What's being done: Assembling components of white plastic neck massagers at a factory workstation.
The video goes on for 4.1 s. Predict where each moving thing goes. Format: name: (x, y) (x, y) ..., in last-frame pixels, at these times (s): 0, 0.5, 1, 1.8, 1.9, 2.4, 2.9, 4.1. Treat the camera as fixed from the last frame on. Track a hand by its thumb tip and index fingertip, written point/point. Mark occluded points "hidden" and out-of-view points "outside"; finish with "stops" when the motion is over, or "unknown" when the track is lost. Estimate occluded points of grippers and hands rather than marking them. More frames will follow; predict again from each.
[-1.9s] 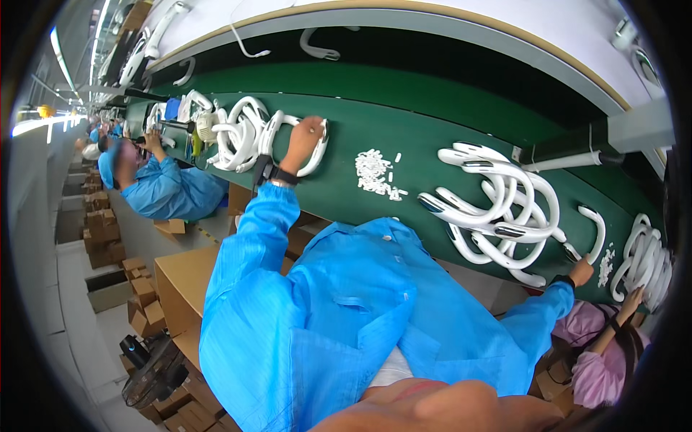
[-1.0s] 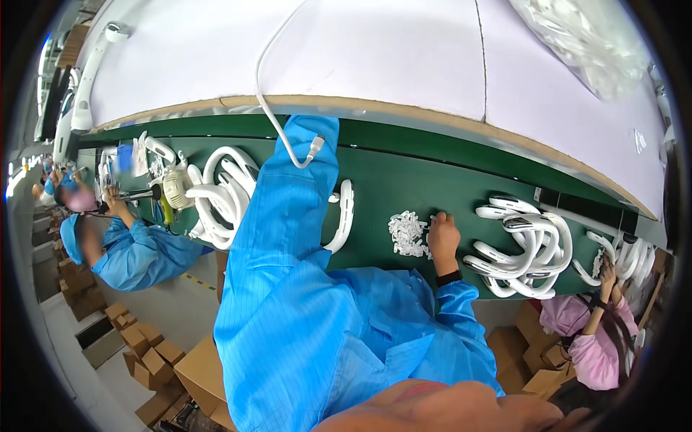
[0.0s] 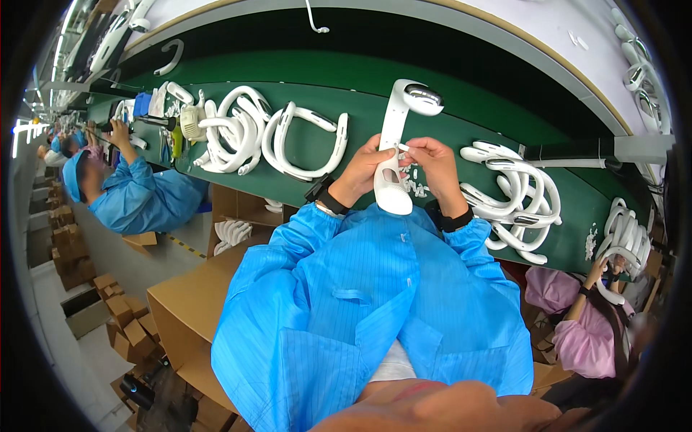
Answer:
white neck massager: (398, 108) (408, 120) (408, 118) (398, 113) (387, 111) (471, 120) (604, 242) (597, 227)
left hand: (395, 153)/(399, 142) (401, 168)/(402, 148) (398, 157)/(401, 143) (399, 147)/(405, 129) (401, 149)/(409, 140) (457, 153)/(460, 145) (480, 167)/(480, 159) (327, 161)/(324, 150)
right hand: (413, 152)/(409, 147) (409, 161)/(406, 156) (406, 157)/(404, 150) (419, 143)/(413, 135) (424, 144)/(421, 129) (454, 202)/(434, 195) (573, 246)/(568, 246) (430, 169)/(430, 156)

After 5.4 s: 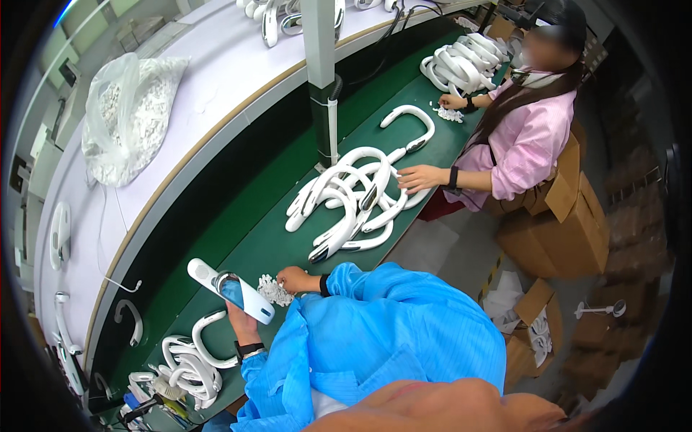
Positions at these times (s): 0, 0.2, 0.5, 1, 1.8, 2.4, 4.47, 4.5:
white neck massager: (236, 294) (237, 289) (238, 286) (264, 298) (250, 288) (270, 275) (228, 314) (228, 315)
small white plastic plug: hidden hidden (275, 270) (279, 267) (346, 90) outside (253, 280) (253, 279)
left hand: (232, 296)/(234, 289) (239, 290)/(246, 283) (240, 289)/(244, 280) (263, 288)/(263, 277) (248, 272)/(257, 268) (267, 267)/(263, 257) (239, 287)/(237, 274) (239, 288)/(234, 275)
right hand: (287, 288)/(280, 287) (281, 285)/(275, 283) (277, 274)/(274, 273) (282, 271)/(279, 270) outside outside (262, 278)/(257, 279) (261, 277)/(257, 278)

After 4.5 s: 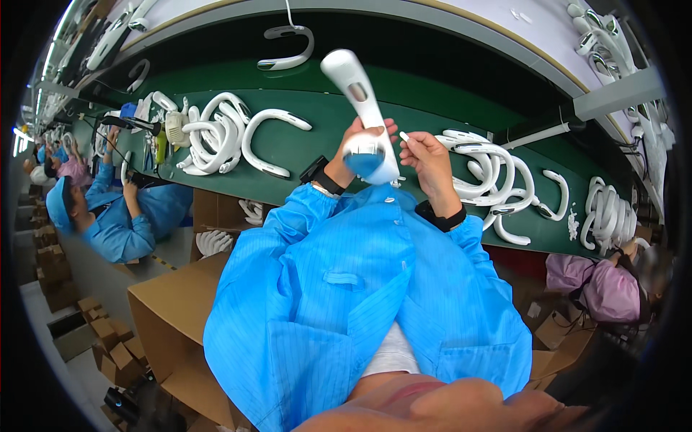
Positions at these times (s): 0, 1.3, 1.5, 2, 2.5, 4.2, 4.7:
white neck massager: (371, 130) (395, 96) (408, 108) (410, 105) (408, 107) (581, 212) (558, 192)
small white plastic plug: (403, 136) (390, 140) (386, 139) hidden hidden hidden hidden
left hand: (379, 128)/(383, 116) (385, 153)/(395, 135) (387, 150)/(394, 128) (390, 144)/(395, 127) (389, 138)/(393, 123) (395, 142)/(394, 142) (371, 141)/(370, 141)
right hand: (413, 143)/(407, 139) (394, 148)/(393, 145) (394, 145)/(394, 141) (397, 142)/(396, 139) (405, 138)/(403, 130) (558, 227)/(552, 229) (562, 214)/(559, 218)

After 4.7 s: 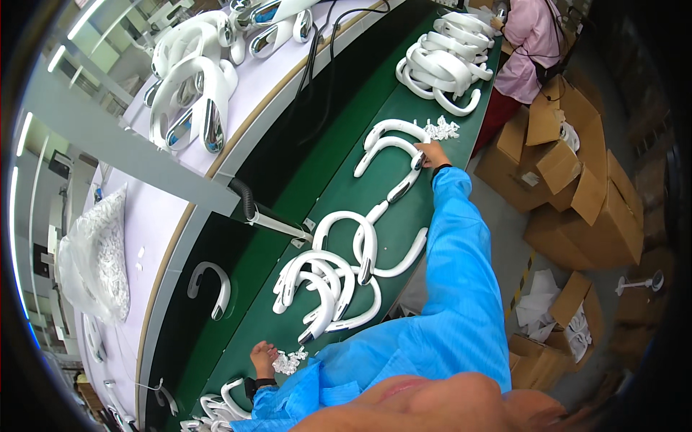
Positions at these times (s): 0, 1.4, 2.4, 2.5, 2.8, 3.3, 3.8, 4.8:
white neck massager: (218, 272) (238, 249) (249, 336) (249, 337) (255, 327) (248, 324) (251, 305) (253, 323)
small white plastic plug: hidden hidden hidden (295, 345) (282, 348) (246, 353) (245, 362) hidden
left hand: (265, 347)/(266, 345) (218, 303)/(207, 294) (237, 371)/(239, 370) (237, 371)/(241, 369) (242, 371)/(245, 364) (245, 364)/(248, 357) (252, 369)/(241, 355) (236, 367)/(232, 358)
right hand: (417, 148)/(422, 150) (302, 356)/(292, 347) (304, 344)/(300, 343) (302, 344)/(298, 343) (286, 346)/(283, 346) (250, 351)/(247, 350) (247, 360)/(246, 357) (226, 374)/(222, 362)

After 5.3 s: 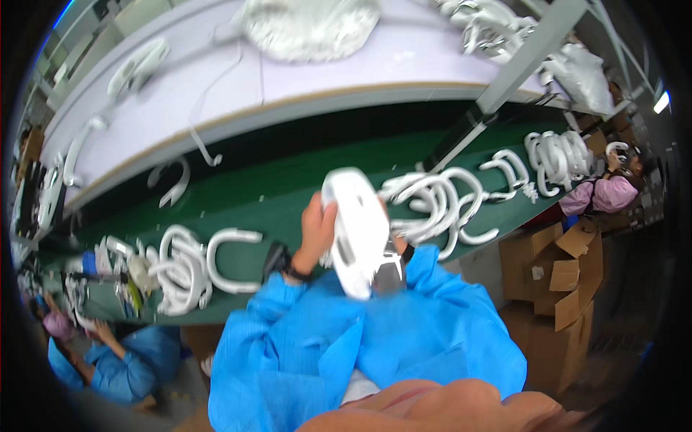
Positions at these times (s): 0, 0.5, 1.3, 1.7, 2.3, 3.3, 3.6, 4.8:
white neck massager: (348, 189) (340, 167) (532, 184) (500, 170) (502, 178) stops
left hand: (334, 206)/(337, 200) (348, 199)/(357, 200) (364, 196)/(363, 195) (350, 201)/(348, 200) (311, 211)/(309, 210) (297, 212)/(292, 225) (276, 222)/(280, 221) (255, 154)/(243, 138)
right hand: (350, 208)/(342, 198) (370, 208)/(360, 206) (514, 209)/(516, 211) (494, 199)/(496, 203) (496, 207)/(495, 217) (490, 222)/(486, 222) (463, 233)/(460, 233) (470, 238)/(465, 239)

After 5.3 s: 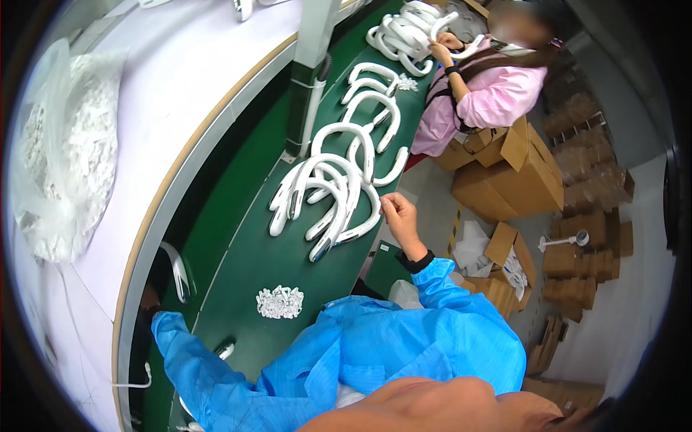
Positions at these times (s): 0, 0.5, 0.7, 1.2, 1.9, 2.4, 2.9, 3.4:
white neck massager: (169, 253) (143, 312) (172, 333) (209, 349) (205, 357) (219, 349) (222, 322) (242, 322)
small white plastic plug: hidden hidden hidden hidden (269, 283) (262, 281) (246, 291) (270, 319)
left hand: (148, 284)/(139, 282) (169, 300)/(163, 310) (209, 334)/(209, 343) (255, 342)/(248, 334) (238, 325)/(240, 319) (233, 310)/(239, 299) (270, 315)/(269, 305) (296, 321)/(303, 309)
right hand: (386, 201)/(382, 204) (331, 217)/(328, 217) (287, 269)/(282, 263) (284, 282)/(281, 278) (276, 281)/(270, 281) (270, 279)/(264, 279) (253, 288)/(249, 289) (275, 317)/(274, 319)

